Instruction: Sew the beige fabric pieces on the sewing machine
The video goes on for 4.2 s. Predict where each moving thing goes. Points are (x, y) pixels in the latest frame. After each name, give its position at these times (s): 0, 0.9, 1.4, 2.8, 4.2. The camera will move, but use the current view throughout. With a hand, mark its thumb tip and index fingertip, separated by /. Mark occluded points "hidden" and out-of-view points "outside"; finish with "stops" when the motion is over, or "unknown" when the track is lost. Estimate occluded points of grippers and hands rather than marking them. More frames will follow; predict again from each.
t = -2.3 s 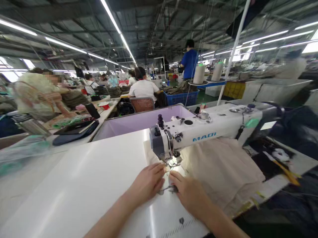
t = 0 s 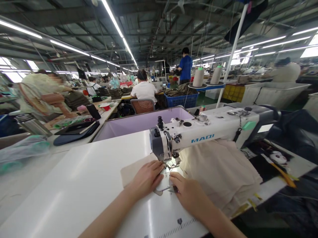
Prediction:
beige fabric piece: (139, 170) (140, 171) (151, 183) (138, 185) (142, 171)
left hand: (163, 175)/(167, 169) (163, 177)/(167, 168) (137, 179)/(135, 181) (165, 183)/(170, 172) (165, 183)/(169, 180)
right hand: (179, 189)/(167, 182) (182, 195)/(168, 184) (182, 190)/(171, 179) (179, 192)/(168, 187) (175, 184)/(166, 178)

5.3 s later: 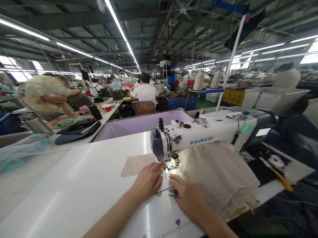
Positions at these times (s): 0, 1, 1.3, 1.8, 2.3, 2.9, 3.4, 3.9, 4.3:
beige fabric piece: (140, 164) (137, 166) (134, 158) stops
beige fabric piece: hidden hidden hidden (211, 170) (209, 175) (153, 216) (154, 202) (153, 211) (155, 216)
small metal thread snips: (174, 192) (182, 191) (215, 187) (214, 202) (210, 192) (197, 190) (188, 189) (185, 200) (189, 201)
left hand: (161, 177)/(167, 170) (155, 173)/(153, 173) (153, 168)/(151, 158) (157, 177)/(156, 175) (177, 189)/(187, 169) outside (134, 204)/(134, 210) (130, 212)/(123, 230) (123, 214)/(123, 205)
right hand: (177, 191)/(167, 183) (186, 190)/(175, 184) (210, 187)/(202, 176) (216, 200)/(203, 191) (211, 190)/(200, 189) outside (177, 191)/(180, 185) (176, 198)/(173, 193) (176, 201)/(176, 201)

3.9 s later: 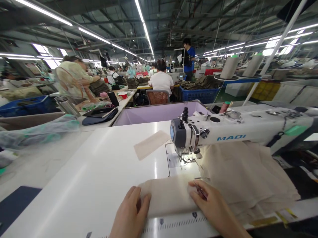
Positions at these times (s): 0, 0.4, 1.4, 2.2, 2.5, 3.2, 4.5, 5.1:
beige fabric piece: (168, 196) (169, 200) (171, 202) (173, 201) (171, 199) (171, 201) (177, 197) (164, 195)
small metal thread snips: (201, 192) (206, 194) (206, 195) (206, 195) (203, 192) (200, 194) (203, 203) (205, 199)
left hand: (148, 193)/(142, 206) (142, 193)/(140, 185) (140, 193)/(139, 183) (141, 196)/(149, 195) (143, 199)/(152, 194) (146, 209)/(147, 194) (158, 202)/(166, 186) (181, 218)/(189, 199)
right hand: (192, 189)/(188, 184) (192, 192)/(191, 191) (193, 192)/(192, 192) (192, 192)/(191, 191) (192, 188)/(189, 189) (192, 190)/(190, 193) (207, 201)/(192, 188) (205, 198)/(193, 190)

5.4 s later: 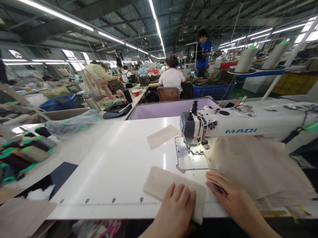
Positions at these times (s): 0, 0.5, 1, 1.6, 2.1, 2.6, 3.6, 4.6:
beige fabric piece: (171, 185) (170, 176) (175, 178) (182, 185) (184, 185) (184, 186) (188, 195) (183, 164)
small metal thread snips: (220, 189) (211, 183) (206, 188) (204, 177) (202, 169) (206, 169) (205, 165) (217, 179)
left hand: (196, 219)/(196, 193) (161, 154)/(166, 155) (159, 153)/(165, 153) (170, 164)/(176, 165) (173, 168)/(175, 171) (174, 170)/(175, 174) (178, 173)/(176, 174) (169, 141)/(167, 145)
right hand: (209, 185)/(205, 178) (199, 183)/(190, 173) (191, 189)/(191, 189) (187, 177)/(185, 168) (189, 162)/(188, 170) (188, 167)/(191, 166) (187, 165)/(191, 166) (203, 177)/(203, 172)

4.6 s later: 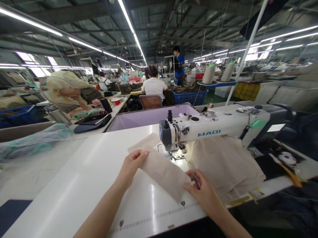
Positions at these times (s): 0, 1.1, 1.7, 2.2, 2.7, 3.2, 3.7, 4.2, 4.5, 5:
beige fabric piece: (165, 173) (171, 192) (167, 194) (175, 182) (181, 181) (183, 181) (186, 182) (187, 183) stops
small metal thread snips: (197, 182) (198, 184) (196, 175) (209, 162) (218, 165) (222, 167) (227, 168) (229, 168) (229, 166) (231, 169)
left hand: (149, 151)/(149, 156) (158, 199)/(160, 186) (173, 187)/(169, 190) (152, 191)/(155, 180) (152, 190)/(147, 182) (152, 190)/(148, 180) (152, 189)/(149, 181) (152, 192)/(151, 185) (154, 193)/(151, 188) (152, 187)/(156, 185)
right hand: (184, 182)/(185, 177) (184, 179)/(184, 184) (186, 169)/(183, 169) (197, 155)/(198, 158) (203, 157)/(204, 158) (207, 158)/(207, 158) (209, 159)/(211, 159) (211, 159)/(212, 160) stops

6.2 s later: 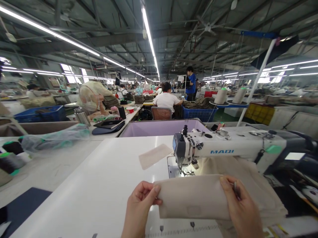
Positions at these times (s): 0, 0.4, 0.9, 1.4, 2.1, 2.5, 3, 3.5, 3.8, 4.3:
beige fabric piece: (193, 196) (193, 198) (189, 198) (174, 194) (177, 187) (174, 174) (174, 174) (174, 174) (174, 172) (172, 166)
small metal thread snips: (237, 190) (237, 192) (233, 194) (204, 201) (192, 210) (187, 194) (187, 193) (186, 193) (185, 189) (187, 193)
left hand: (160, 185)/(155, 192) (159, 185)/(156, 194) (157, 183)/(153, 188) (160, 169)/(162, 171) (176, 175)/(173, 165) (175, 163)/(175, 161) (175, 163)/(175, 159) (174, 162)/(175, 159) (173, 160)/(174, 156) (180, 189)/(186, 186)
right hand: (225, 177)/(221, 182) (225, 179)/(222, 183) (220, 181)/(218, 185) (200, 198)/(201, 207) (201, 212)/(186, 202) (194, 197)/(182, 189) (193, 195)/(181, 187) (192, 194)/(181, 186) (191, 190)/(184, 188) (192, 190)/(182, 184)

